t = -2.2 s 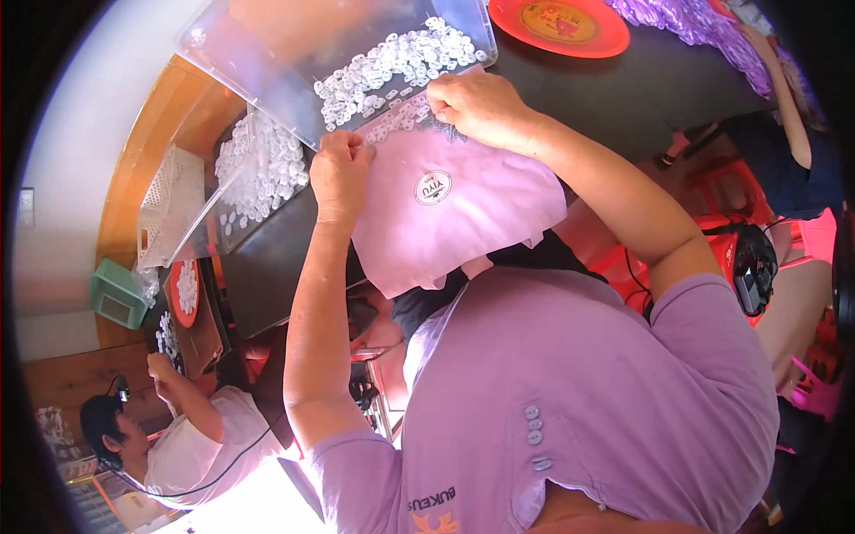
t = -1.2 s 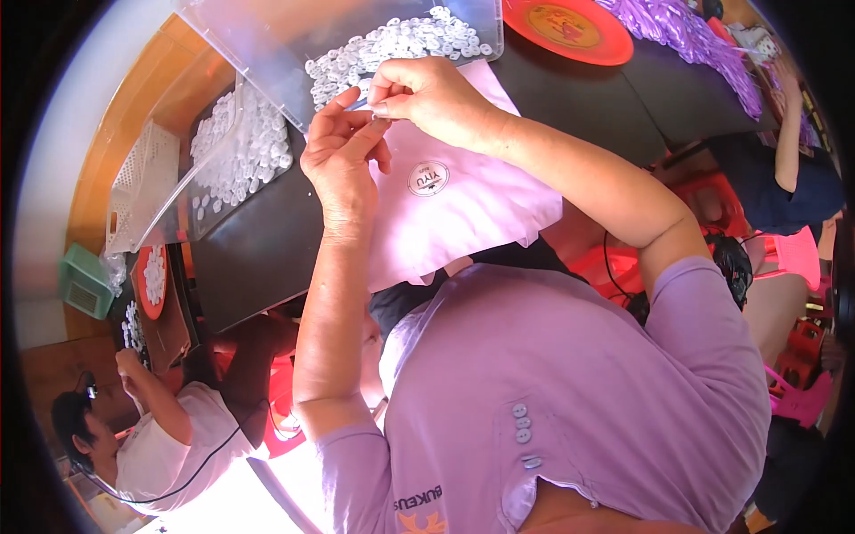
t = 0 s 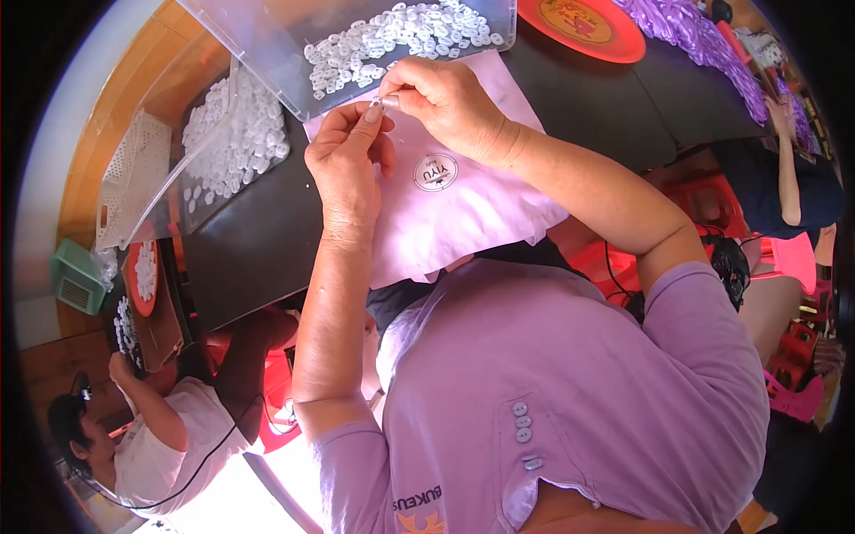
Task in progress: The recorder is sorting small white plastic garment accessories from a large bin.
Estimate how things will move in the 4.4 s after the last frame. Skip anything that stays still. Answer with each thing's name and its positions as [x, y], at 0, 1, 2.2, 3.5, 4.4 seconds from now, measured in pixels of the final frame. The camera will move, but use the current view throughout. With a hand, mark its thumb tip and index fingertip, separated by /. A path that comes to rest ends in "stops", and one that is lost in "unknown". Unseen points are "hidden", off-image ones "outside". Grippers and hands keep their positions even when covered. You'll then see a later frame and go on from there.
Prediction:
small white plastic clip piece: [375, 103] [374, 108] [381, 113] [358, 103] [368, 105]
small white plastic ring piece: hidden hidden hidden [395, 65] [373, 98]
right hand: [395, 95]/[391, 91] [391, 105]/[393, 102] [392, 109]/[397, 108] [396, 57]/[390, 55] [380, 92]/[374, 89]

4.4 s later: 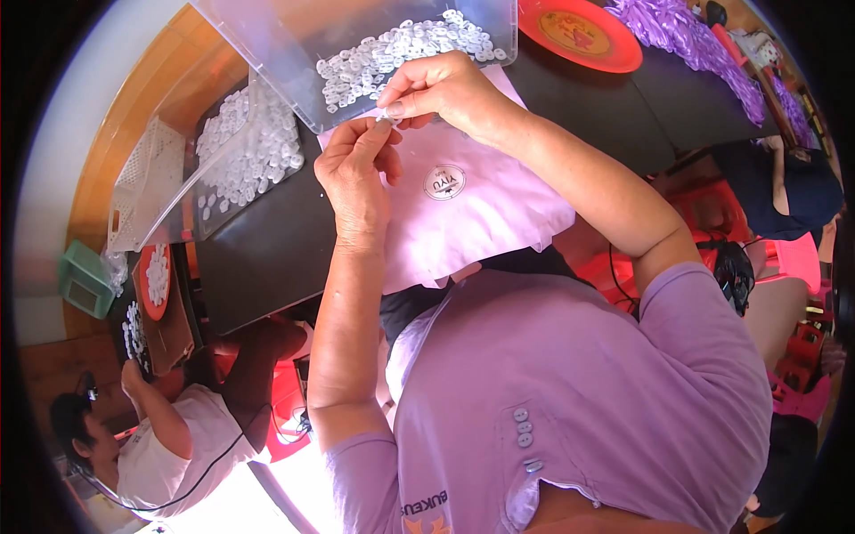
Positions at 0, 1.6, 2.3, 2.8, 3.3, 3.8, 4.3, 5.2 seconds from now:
small white plastic clip piece: [379, 119] [396, 131] [396, 134] [400, 131] [399, 135] [402, 130] [401, 131] [377, 130]
small white plastic ring piece: [385, 112] [392, 125] [393, 129] [397, 124] [395, 129] [398, 125] [397, 126] [376, 127]
left hand: [381, 121]/[385, 123] [404, 139]/[388, 117] [406, 139]/[391, 120] [408, 138]/[390, 118] [407, 139]/[388, 123] [415, 135]/[394, 118] [414, 134]/[393, 118] [382, 129]/[363, 121]
right hand: [391, 106]/[385, 104] [396, 116]/[399, 124] [398, 121]/[405, 133] [397, 118]/[404, 127] [395, 119]/[403, 129] [400, 115]/[408, 130] [401, 116]/[409, 133] [388, 113]/[402, 128]

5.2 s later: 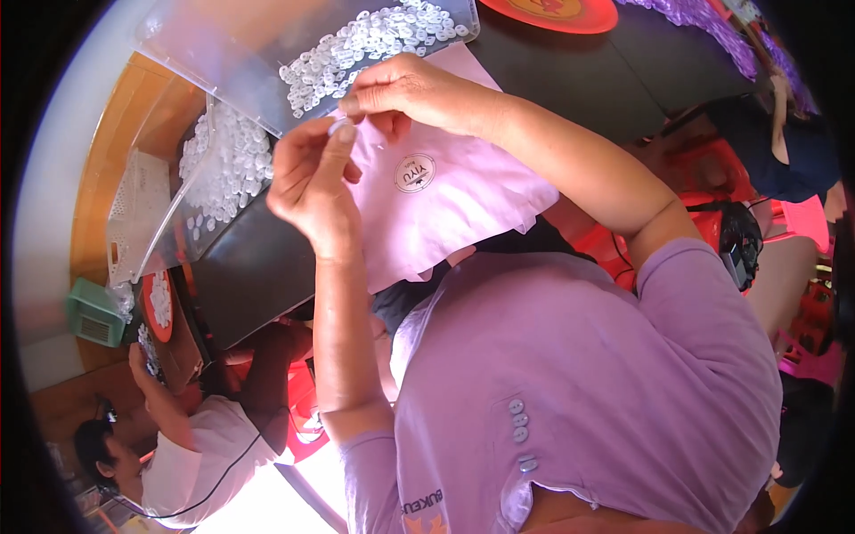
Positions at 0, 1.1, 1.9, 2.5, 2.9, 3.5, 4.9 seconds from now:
left hand: [343, 125]/[322, 120] [361, 131]/[364, 128] [358, 133]/[357, 126] [353, 129]/[351, 126] [360, 132]/[355, 131] [346, 118]/[355, 120] [345, 105]/[360, 103]
right hand: [348, 108]/[367, 120] [377, 93]/[389, 93] [370, 84]/[377, 82] [369, 84]/[380, 86] [365, 85]/[375, 85] [362, 116]/[355, 109] [363, 98]/[368, 98]

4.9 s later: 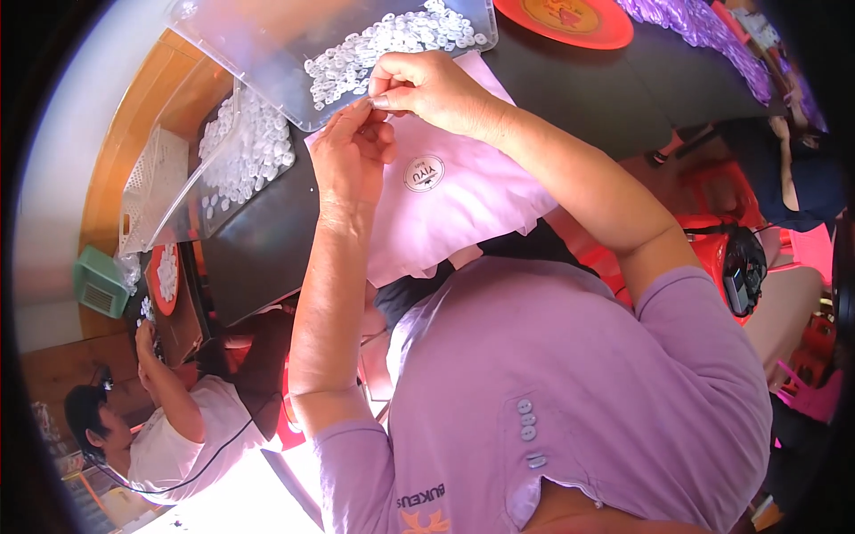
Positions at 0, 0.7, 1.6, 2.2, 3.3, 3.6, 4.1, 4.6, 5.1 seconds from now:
small white plastic clip piece: [369, 101] [393, 116] [370, 118] [378, 117] [328, 114] [320, 114] [334, 114] [355, 111] [356, 111]
small white plastic ring piece: hidden hidden hidden hidden [366, 133] [335, 159] [364, 103] stops
left hand: [362, 104]/[376, 103] [380, 115]/[391, 120] [373, 120]/[376, 125] [373, 119]/[378, 125] [321, 120]/[330, 116] [314, 125]/[335, 110] [332, 119]/[339, 116] [351, 115]/[357, 116] [352, 116]/[359, 115]
right hand: [380, 98]/[385, 99] [382, 100]/[383, 100] [379, 112]/[386, 106] [379, 87]/[392, 92] [373, 133]/[366, 128] [347, 163]/[342, 156] [360, 100]/[358, 104] stops

